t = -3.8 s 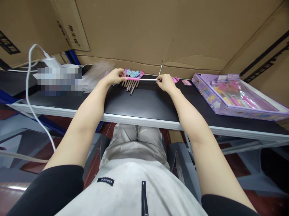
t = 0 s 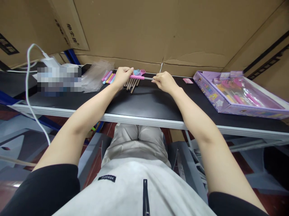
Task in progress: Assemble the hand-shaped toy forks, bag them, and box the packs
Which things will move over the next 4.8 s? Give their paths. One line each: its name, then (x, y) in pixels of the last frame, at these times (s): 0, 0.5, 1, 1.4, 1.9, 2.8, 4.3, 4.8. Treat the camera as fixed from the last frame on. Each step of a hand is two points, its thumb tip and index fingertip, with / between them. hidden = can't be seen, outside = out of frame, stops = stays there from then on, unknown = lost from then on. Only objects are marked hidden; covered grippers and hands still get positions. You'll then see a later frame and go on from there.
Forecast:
pink hand-shaped fork with telescopic metal shaft: (153, 79) (152, 79) (158, 79) stops
pink handle sleeve: (136, 77) (146, 81) (156, 86) (160, 84) stops
left hand: (134, 68)/(131, 75) (148, 82)/(145, 81) (150, 91)/(150, 90) (147, 93)/(150, 93) (147, 93)/(150, 93) (146, 93)/(149, 93) (77, 81)/(59, 75) unknown
right hand: (151, 80)/(153, 85) (152, 80)/(148, 80) (158, 81)/(152, 81) (161, 83)/(156, 80) (163, 83)/(159, 81) (162, 83)/(159, 81) (161, 83)/(156, 79) (161, 83)/(156, 79)

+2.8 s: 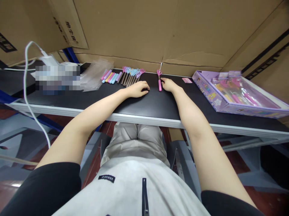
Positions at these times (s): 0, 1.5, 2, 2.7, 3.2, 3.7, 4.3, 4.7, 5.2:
pink hand-shaped fork with telescopic metal shaft: (159, 79) (159, 79) (159, 79) (160, 80) (163, 81) (164, 82) (166, 75) (154, 73) (154, 68)
pink handle sleeve: (160, 86) (159, 86) (159, 86) (158, 86) (151, 82) (151, 82) (149, 74) (136, 72) (139, 73)
left hand: (146, 92)/(149, 92) (77, 80)/(58, 73) unknown
right hand: (162, 83)/(159, 80) (161, 83)/(156, 78) (161, 83)/(156, 78) (159, 83)/(154, 81) (160, 83)/(154, 82) (160, 83)/(157, 83) (149, 75)/(147, 75) (156, 72)/(155, 71) (157, 59)/(157, 70)

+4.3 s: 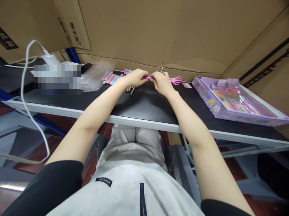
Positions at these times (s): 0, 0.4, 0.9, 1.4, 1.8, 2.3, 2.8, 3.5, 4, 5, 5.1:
pink hand-shaped fork with telescopic metal shaft: (166, 80) (155, 77) (155, 72) (157, 73) (158, 68) (160, 69) (156, 70) (155, 70) (160, 66) (153, 72) (154, 72)
pink handle sleeve: (150, 78) (137, 75) (140, 76) (142, 76) (129, 71) (119, 69) (138, 73) (137, 73) (117, 67) (134, 75) (134, 75)
left hand: (147, 81)/(147, 80) (136, 78)/(138, 78) (141, 78)/(141, 78) (146, 77)/(144, 79) (134, 71)/(132, 74) (126, 69)/(122, 72) (139, 74)/(137, 76) (140, 75)/(138, 76) (127, 65)/(123, 70) (137, 76)/(137, 78) (136, 75)/(135, 77)
right hand: (150, 78)/(148, 79) (157, 76)/(156, 75) (158, 64)/(158, 74) (161, 63)/(161, 73) (177, 60)/(172, 66) (190, 70)/(190, 69) (165, 62)/(164, 69) (165, 60)/(161, 69) (193, 64)/(188, 66) (160, 67)/(158, 71) (162, 67)/(160, 70)

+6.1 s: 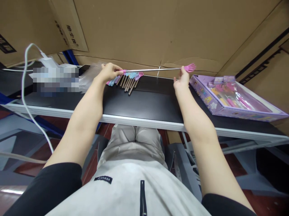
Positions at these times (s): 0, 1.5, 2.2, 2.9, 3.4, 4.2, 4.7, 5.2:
pink hand-shaped fork with telescopic metal shaft: (155, 70) (146, 81) (167, 80) (166, 85) stops
pink handle sleeve: (121, 72) (144, 88) (167, 90) (168, 92) stops
clear plastic bag: hidden hidden hidden hidden (94, 77) (94, 74) (119, 63) (141, 76)
clear plastic bag: hidden hidden hidden hidden (94, 78) (94, 74) (119, 64) (142, 73)
left hand: (127, 72)/(126, 74) (145, 83)/(145, 85) (139, 82)/(141, 83) (114, 71)/(115, 73) (99, 79)/(86, 71) (100, 70)/(89, 61) (123, 65)/(116, 60) (144, 80)/(141, 72)
right hand: (179, 63)/(172, 68) (144, 82)/(143, 78) (161, 84)/(161, 82) (162, 85)/(162, 81) (159, 88)/(159, 83) (159, 88)/(158, 83) (152, 85)/(150, 81) (138, 73)/(140, 79)

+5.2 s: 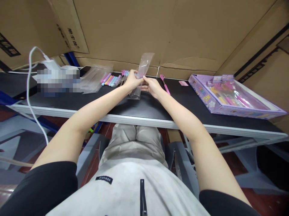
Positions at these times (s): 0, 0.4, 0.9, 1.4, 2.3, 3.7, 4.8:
clear plastic bag: (141, 76) (141, 87) (159, 73) (162, 70) (151, 89) (141, 71) (137, 77)
clear plastic bag: (142, 73) (139, 75) (133, 69) (89, 75) (95, 77) stops
left hand: (143, 80)/(140, 72) (136, 85)/(131, 71) (126, 75)/(126, 66) (97, 73)/(97, 72) (143, 84)/(149, 71) (130, 76)/(133, 57) (138, 83)/(146, 70)
right hand: (137, 73)/(139, 79) (144, 78)/(145, 79) (167, 62)/(160, 63) (168, 62)/(163, 62) (148, 79)/(150, 79) (150, 76)/(154, 73) (148, 83)/(148, 78)

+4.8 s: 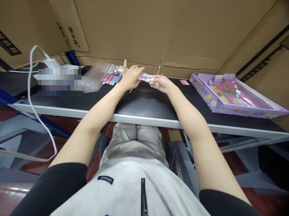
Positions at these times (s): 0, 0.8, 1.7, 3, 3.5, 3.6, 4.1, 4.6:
pink hand-shaped fork with telescopic metal shaft: (167, 87) (167, 87) hidden (163, 74) (157, 76) (156, 76) (149, 79) (144, 79)
pink handle sleeve: hidden hidden hidden (175, 78) (170, 78) (169, 78) (164, 79) (157, 78)
clear plastic bag: (138, 76) (141, 81) (140, 80) (134, 79) (133, 76) (133, 76) (135, 78) (136, 79)
left hand: (139, 82)/(147, 69) (136, 83)/(141, 81) (134, 81)/(136, 80) (128, 79)/(131, 78) (127, 78)/(129, 77) (127, 78)/(130, 76) (130, 79)/(133, 77) (132, 79)/(132, 78)
right hand: (149, 82)/(149, 77) (145, 82)/(140, 77) (147, 81)/(145, 74) (166, 77)/(170, 76) unknown

